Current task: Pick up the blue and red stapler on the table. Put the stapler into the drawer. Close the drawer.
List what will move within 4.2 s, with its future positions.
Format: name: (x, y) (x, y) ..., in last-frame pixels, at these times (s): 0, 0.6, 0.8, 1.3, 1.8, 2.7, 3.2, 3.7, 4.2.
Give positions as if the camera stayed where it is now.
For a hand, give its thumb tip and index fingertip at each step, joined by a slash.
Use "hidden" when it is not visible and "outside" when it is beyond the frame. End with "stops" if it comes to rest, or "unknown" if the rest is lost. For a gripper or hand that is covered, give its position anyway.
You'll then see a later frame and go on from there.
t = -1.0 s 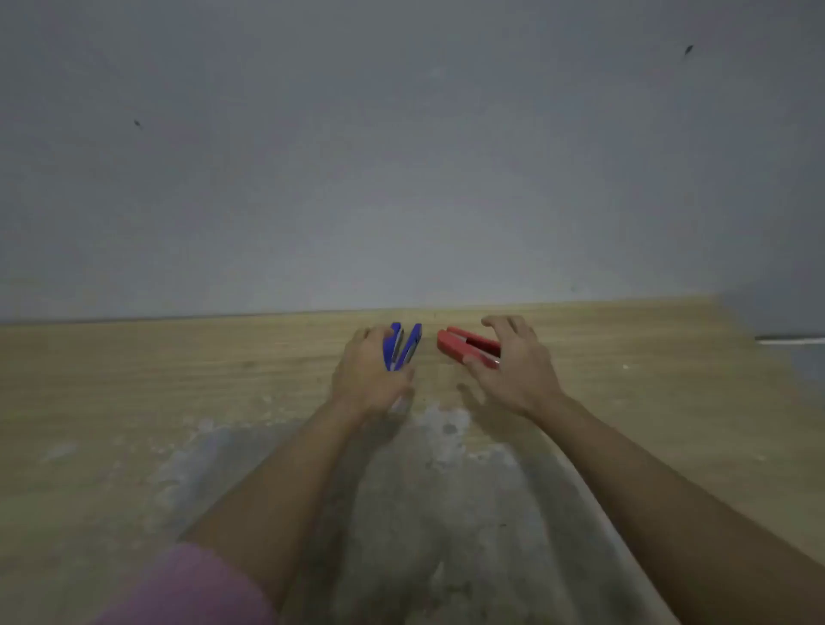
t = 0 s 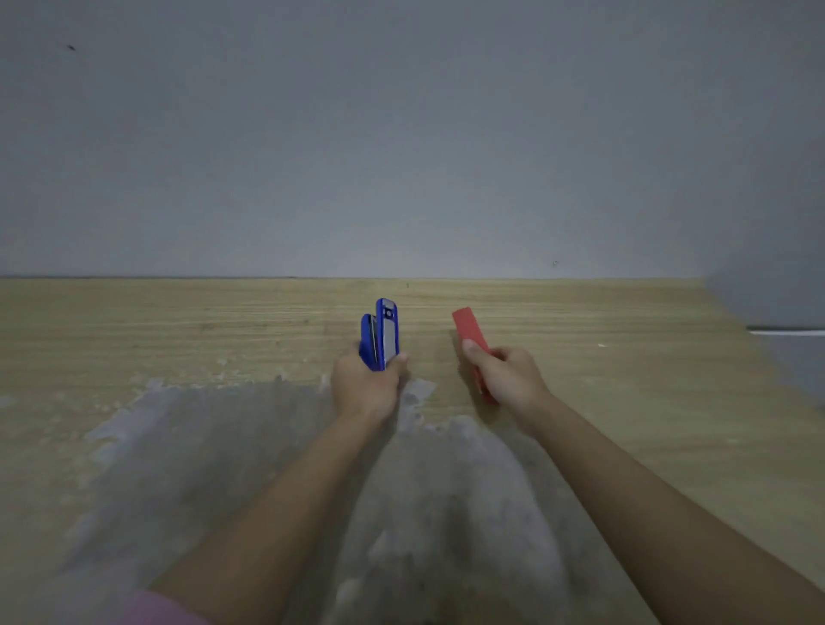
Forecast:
blue stapler: (380, 339) (700, 616) outside outside outside outside outside stops
red stapler: (476, 350) outside outside outside outside outside outside stops
left hand: (403, 352)/(387, 343) outside/(683, 575) outside outside outside outside outside outside outside
right hand: (465, 341)/(464, 369) outside/(756, 609) outside outside outside outside outside outside outside

